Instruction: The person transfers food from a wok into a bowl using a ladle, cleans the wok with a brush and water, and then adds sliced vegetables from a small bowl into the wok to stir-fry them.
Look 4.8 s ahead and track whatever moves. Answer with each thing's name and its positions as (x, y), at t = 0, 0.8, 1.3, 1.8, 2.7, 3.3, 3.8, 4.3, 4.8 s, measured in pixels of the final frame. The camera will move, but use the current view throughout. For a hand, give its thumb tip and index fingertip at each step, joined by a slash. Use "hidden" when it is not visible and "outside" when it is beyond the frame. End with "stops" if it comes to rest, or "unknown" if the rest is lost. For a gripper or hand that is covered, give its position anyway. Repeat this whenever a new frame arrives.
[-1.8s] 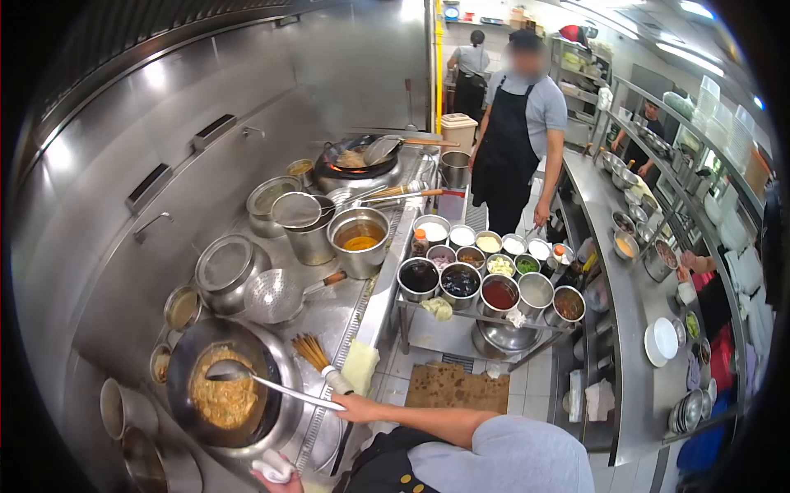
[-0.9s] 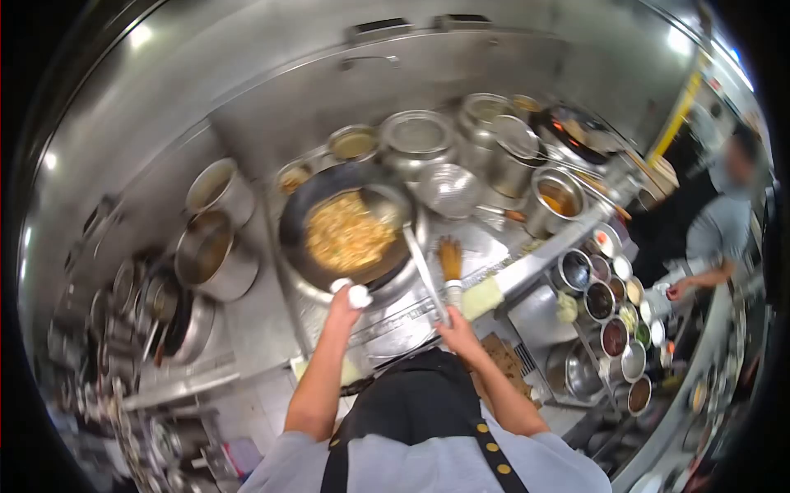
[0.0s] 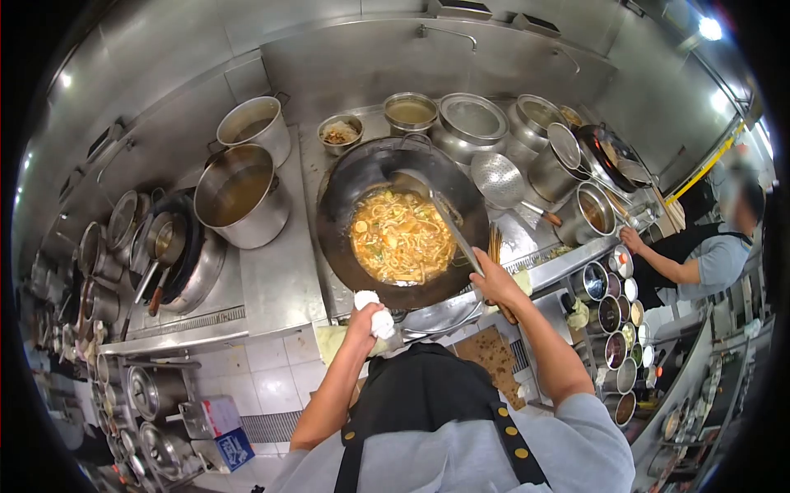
black wok: (402, 223) (402, 222) (407, 221) (408, 221) (609, 424) (637, 491) (662, 475) (667, 465) (663, 475)
long steel ladle: (456, 233) (442, 273) (447, 278) (434, 286) outside outside outside outside outside
white cloth: (377, 316) (394, 309) (382, 321) (381, 322) (531, 450) (613, 478) (644, 464) (647, 457) (645, 467)
left hand: (380, 301)/(377, 300) (396, 298)/(391, 289) (387, 306)/(385, 305) (386, 309)/(387, 307) (542, 446)/(542, 442) (617, 479)/(617, 478) (645, 466)/(647, 464) (651, 457)/(651, 457) (647, 468)/(649, 466)
right hand: (473, 275)/(477, 246) (454, 316)/(457, 293) (464, 288)/(449, 290) (439, 297)/(431, 294) outside outside outside outside outside

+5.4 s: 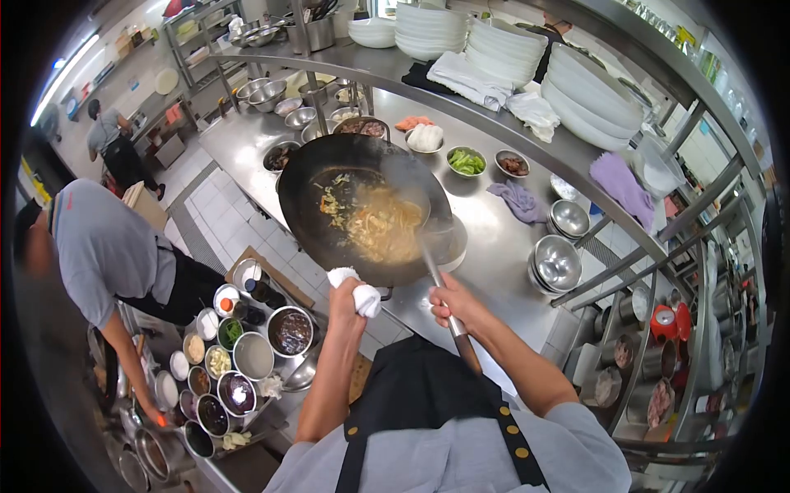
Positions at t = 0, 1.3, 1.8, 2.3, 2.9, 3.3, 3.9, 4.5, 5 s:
black wok: (364, 210) (359, 215) (357, 211) (349, 204) (357, 206) (350, 200) (357, 200) (366, 202) (364, 206)
long steel ladle: (438, 282) (434, 226) (467, 254) (468, 252) (460, 259) (485, 264) (389, 228) (400, 222) (464, 241)
white cloth: (359, 292) (343, 301) (342, 294) (338, 291) (344, 293) (344, 289) (356, 294) (353, 293) (348, 294)
left hand: (358, 277)/(353, 276) (344, 286)/(339, 283) (344, 281)/(337, 279) (338, 279)/(331, 271) (346, 280)/(337, 276) (343, 276)/(333, 266) (354, 279)/(341, 268) stops
right hand: (434, 284)/(430, 274) (455, 257)/(452, 227) (495, 280)/(479, 254) (490, 287)/(483, 260) (480, 286)/(470, 262) (505, 300)/(499, 275) (391, 248)/(397, 222) (422, 251)/(419, 222) (485, 268)/(478, 243)

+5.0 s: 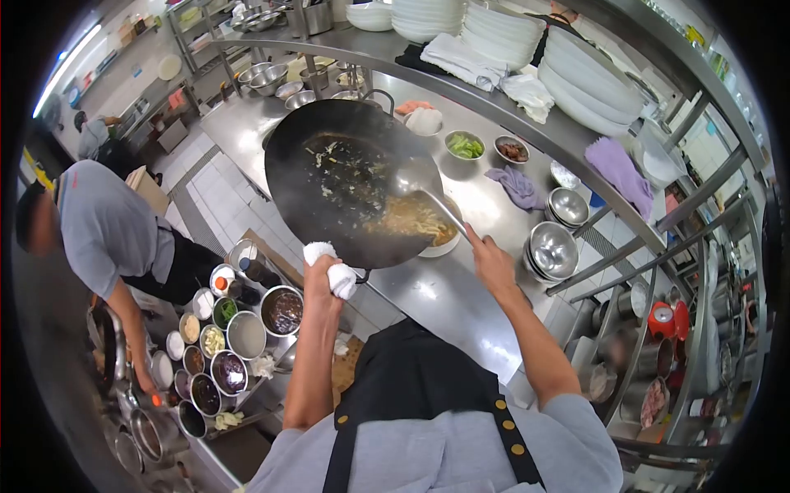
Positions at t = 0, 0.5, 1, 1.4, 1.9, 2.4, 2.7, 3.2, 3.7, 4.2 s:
black wok: (353, 184) (339, 178) (339, 180) (338, 182) (333, 171) (323, 223) (257, 354) outside outside outside
long steel ladle: (456, 222) (470, 246) (409, 238) (460, 244) (472, 254) (406, 280) (362, 382) outside outside outside
white cloth: (334, 271) (332, 266) (327, 271) (325, 276) (329, 258) (297, 331) (302, 472) outside outside outside
left hand: (337, 257)/(328, 247) (331, 253)/(320, 241) (328, 259)/(315, 246) (325, 263)/(315, 252) (328, 244)/(316, 236) (291, 314)/(288, 311) (291, 459)/(284, 454) outside outside outside
right hand: (477, 250)/(470, 225) (497, 281)/(484, 253) (438, 273)/(431, 243) (481, 274)/(471, 250) (500, 288)/(489, 264) (439, 318)/(435, 291) (408, 386)/(386, 373) outside outside outside

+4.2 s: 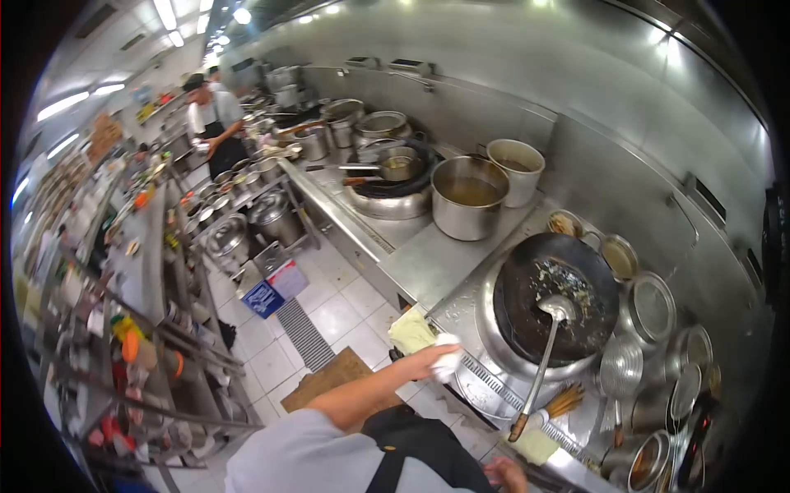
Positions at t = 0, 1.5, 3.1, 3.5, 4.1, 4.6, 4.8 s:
long steel ladle: (543, 364) hidden (613, 357) (628, 361) (649, 366) (590, 383) (576, 382)
right hand: (507, 454)/(498, 457) (369, 442)/(366, 437) (604, 378)/(595, 372) (630, 356)/(629, 356) (652, 382)/(645, 375) (590, 410)/(584, 402) (573, 408)/(571, 402)

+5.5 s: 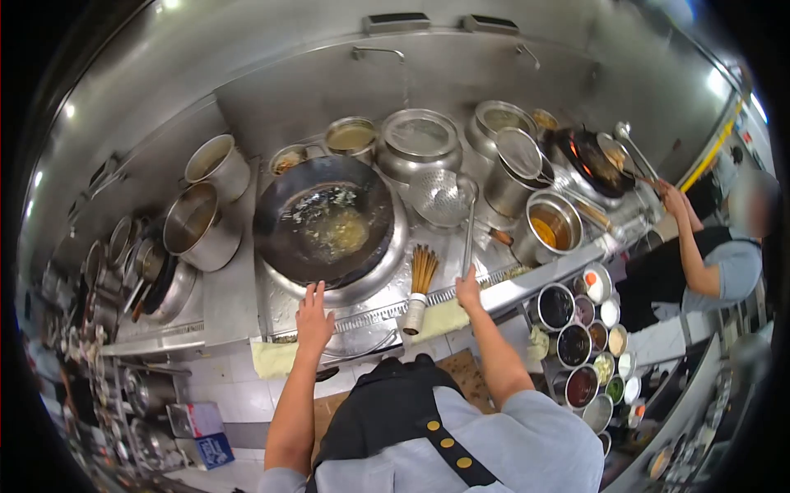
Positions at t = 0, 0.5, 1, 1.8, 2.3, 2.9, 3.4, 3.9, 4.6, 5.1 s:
black wok: (325, 221) (325, 219) (325, 216) (322, 219) (319, 219) (318, 227) (317, 231) (340, 175) (319, 224) (317, 219)
long steel ladle: (469, 240) (485, 260) (474, 222) (428, 170) (390, 257) (364, 266) (370, 259) (407, 219) (441, 158) (433, 166)
left hand: (331, 313)/(321, 281) (339, 311)/(327, 279) (334, 307)/(324, 278) (336, 285)/(331, 288) (316, 296)/(310, 285) (261, 276)/(272, 282) (274, 276)/(287, 286) (323, 185)/(325, 206) (304, 275)/(311, 281) (329, 287)/(324, 277)
right hand: (457, 275)/(473, 260) (477, 307)/(493, 288) (465, 263)/(478, 245) (447, 175)/(435, 176) (431, 272)/(436, 278) (397, 312)/(396, 283) (400, 321)/(406, 295) (425, 278)/(432, 247) (438, 176)/(441, 172) (447, 171)/(446, 173)

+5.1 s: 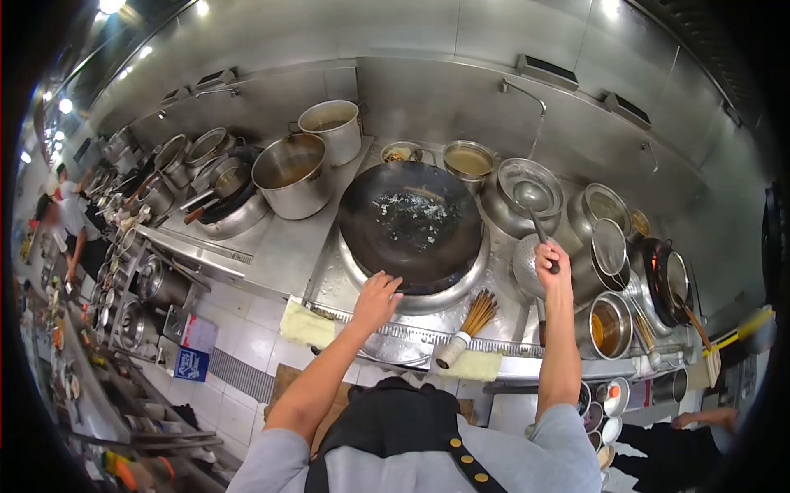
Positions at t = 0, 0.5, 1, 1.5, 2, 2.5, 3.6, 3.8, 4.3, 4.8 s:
long steel ladle: (539, 229) (498, 282) (522, 330) (530, 323) stops
bamboo wok brush: (467, 330) (467, 330) (467, 330) (490, 313) (481, 251) (391, 241) (426, 245) (437, 222) (430, 200) (454, 253)
left hand: (398, 293)/(398, 282) (401, 297)/(403, 291) (401, 315)/(407, 288) (313, 345)/(307, 324) (309, 448)/(313, 450) (279, 406)/(278, 401) (238, 392)/(240, 389) (233, 385)/(234, 381) (222, 378)/(221, 370) (386, 306)/(388, 295)
right hand: (549, 239)/(547, 241) (506, 323)/(506, 310) (500, 359)/(516, 342) (477, 342)/(490, 329) (477, 288)/(491, 262) (407, 249)/(410, 231) (441, 257)/(445, 239) (445, 241)/(450, 228) (426, 219)/(434, 198) (474, 268)/(471, 242)

